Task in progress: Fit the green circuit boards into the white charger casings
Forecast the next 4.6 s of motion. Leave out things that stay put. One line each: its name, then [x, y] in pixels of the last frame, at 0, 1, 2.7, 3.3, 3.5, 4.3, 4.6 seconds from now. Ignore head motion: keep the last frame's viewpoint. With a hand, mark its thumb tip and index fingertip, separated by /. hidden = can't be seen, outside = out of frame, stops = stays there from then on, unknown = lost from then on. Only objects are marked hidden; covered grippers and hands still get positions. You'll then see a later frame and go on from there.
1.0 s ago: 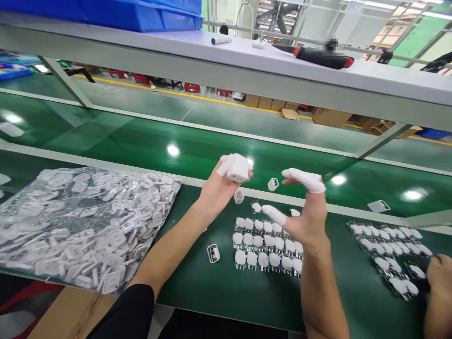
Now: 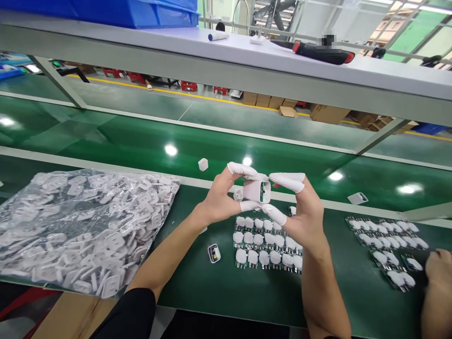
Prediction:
white charger casing with circuit board: [256, 190] [274, 211] [148, 168] [21, 125] [87, 133] [204, 197] [202, 197]
white charger casing: [203, 164] [203, 164] [203, 164] hidden hidden [286, 214] [278, 214]
left hand: [263, 212]/[252, 175] [260, 226]/[258, 197] [228, 176]/[219, 157] [97, 134]/[128, 130] [119, 141]/[125, 134] [213, 194]/[206, 194] [213, 191]/[202, 190]
right hand: [264, 204]/[272, 179] [260, 230]/[281, 200] [260, 180]/[255, 168] unknown

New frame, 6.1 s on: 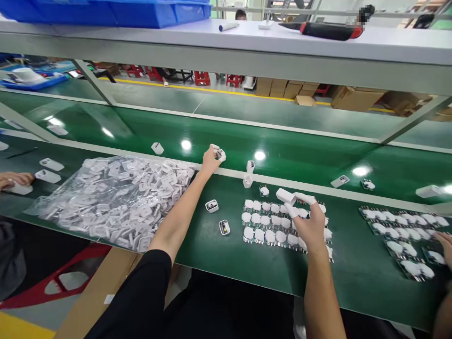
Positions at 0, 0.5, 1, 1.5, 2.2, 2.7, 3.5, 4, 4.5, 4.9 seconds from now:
white charger casing with circuit board: [220, 154] [139, 132] stops
white charger casing: [285, 197] [255, 164] [223, 139] [222, 136] [250, 156] [252, 165] [251, 167] [250, 155] [213, 130] [215, 145]
green circuit board: [264, 191] [264, 191] [265, 192] [272, 188] [284, 182] [275, 191] [272, 190] [256, 164] hidden hidden
left hand: [227, 159]/[221, 151] [257, 179]/[259, 158] [238, 154]/[232, 140] [242, 162]/[236, 142] [260, 185]/[265, 161] [262, 186]/[270, 166] [259, 185]/[270, 167] [257, 177]/[254, 157] [216, 129]/[220, 134] [225, 153]/[220, 150]
right hand: [290, 205]/[294, 196] [260, 175]/[270, 163] [274, 196]/[261, 191] [274, 190]/[269, 187] [276, 191]/[295, 163] [270, 198]/[284, 174] [268, 199]/[278, 174] [275, 198]/[297, 153] [277, 192]/[295, 158] [257, 183]/[251, 178]

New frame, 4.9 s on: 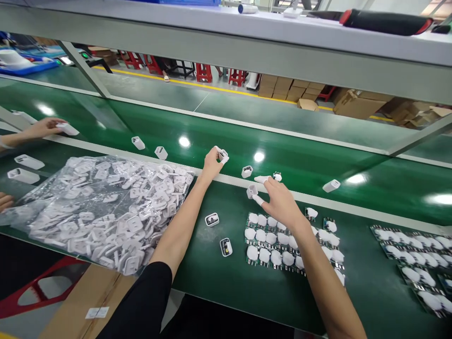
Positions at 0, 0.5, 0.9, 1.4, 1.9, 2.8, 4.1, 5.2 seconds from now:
white charger casing: [222, 155] [178, 146] stops
white charger casing: [252, 192] [251, 189] [248, 172] [234, 149] [242, 169] [277, 184] [287, 186] [248, 154]
green circuit board: [277, 176] [277, 176] [258, 172] [246, 170] [288, 167] [302, 192] hidden hidden
left hand: [228, 158]/[223, 155] [229, 157]/[223, 140] [249, 183]/[243, 176] [240, 165]/[245, 149] [270, 183]/[250, 163] [281, 199]/[288, 177] [287, 199]/[284, 177] [239, 146]/[244, 149]
right hand: [263, 196]/[257, 190] [258, 195]/[252, 189] [264, 176]/[263, 163] [244, 171]/[245, 166] [296, 173]/[293, 158] [273, 206]/[297, 184] [273, 200]/[284, 178] [294, 188]/[311, 155]

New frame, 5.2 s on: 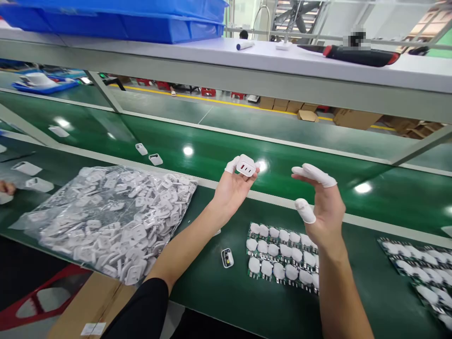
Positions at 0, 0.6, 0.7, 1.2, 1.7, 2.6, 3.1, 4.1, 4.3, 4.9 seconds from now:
white charger casing: [245, 167] [245, 177] [240, 176] [223, 174] stops
white charger casing: [215, 170] [215, 170] [215, 170] [204, 162] [205, 152] [220, 174] [219, 176] [258, 187] [265, 186] [279, 196]
green circuit board: [264, 231] [264, 231] [264, 231] [264, 231] [260, 229] [254, 226] [250, 221] [278, 190] [277, 188] [307, 211]
left hand: [240, 157]/[244, 160] [258, 176]/[250, 172] unknown
right hand: [291, 198]/[306, 166] [294, 196]/[298, 174] [292, 197]/[295, 175] [287, 197]/[287, 179] [265, 228]/[256, 221] [250, 229]/[246, 216] [254, 227]/[251, 221] [271, 199]/[282, 185] [271, 210]/[284, 183] [303, 221]/[317, 196]

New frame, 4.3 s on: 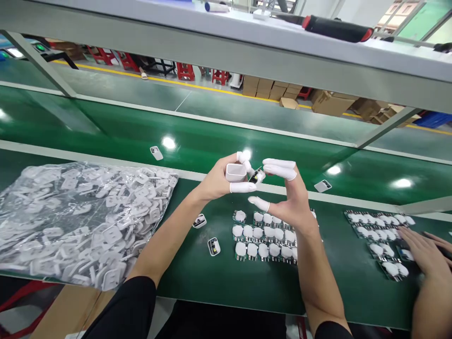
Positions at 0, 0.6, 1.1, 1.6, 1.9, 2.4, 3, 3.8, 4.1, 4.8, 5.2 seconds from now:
white charger casing: [236, 172] [251, 182] [256, 193] [254, 195] [256, 193] [261, 194] [272, 192] [273, 189] [267, 197] [210, 145] [204, 158]
green circuit board: [257, 175] [285, 195] [273, 207] [268, 206] [268, 205] [264, 197] [265, 186] [266, 187] [268, 193] hidden hidden
left hand: [257, 198]/[245, 175] [266, 198]/[258, 175] [269, 220]/[264, 181] [272, 223]/[266, 181] [272, 220]/[265, 181] [268, 214]/[264, 186] [264, 205]/[264, 178] [256, 204]/[258, 180] [256, 209]/[263, 187] [205, 135]/[207, 139] [212, 161]/[206, 157]
right hand: [253, 198]/[264, 170] [282, 205]/[294, 179] [266, 221]/[291, 196] [257, 223]/[283, 197] [256, 226]/[280, 195] [257, 207]/[268, 183] [267, 195]/[265, 175] [261, 193]/[280, 178] [258, 195]/[268, 186] [263, 195]/[286, 168] [265, 193]/[279, 172]

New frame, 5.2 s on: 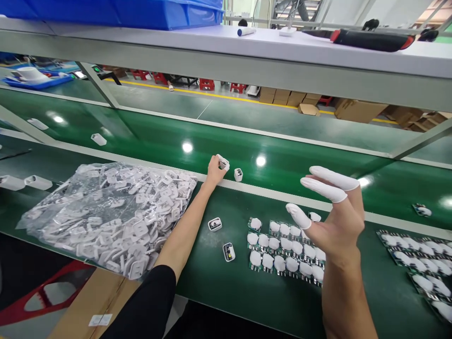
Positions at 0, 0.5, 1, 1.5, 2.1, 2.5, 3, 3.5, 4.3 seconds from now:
white charger casing: [222, 163] [200, 166] stops
white charger casing: [215, 224] [215, 224] [213, 226] [251, 220] [272, 212] stops
green circuit board: hidden hidden [215, 224] [268, 216] [297, 211] [338, 226] [301, 231] [294, 228] [290, 225]
left hand: [229, 166]/[224, 163] [215, 176]/[214, 171] [220, 231]/[217, 223] [261, 235]/[263, 214] [280, 218]/[284, 198] [266, 208]/[278, 201] [265, 212]/[275, 198] [266, 213]/[277, 198] [266, 215]/[275, 202]
right hand: [286, 201]/[303, 181] [266, 219]/[259, 217] [225, 223]/[221, 221] [279, 223]/[274, 226] [291, 225]/[302, 187] [318, 237]/[346, 202] [289, 241]/[318, 213] [292, 241]/[309, 215] [289, 232]/[302, 209]

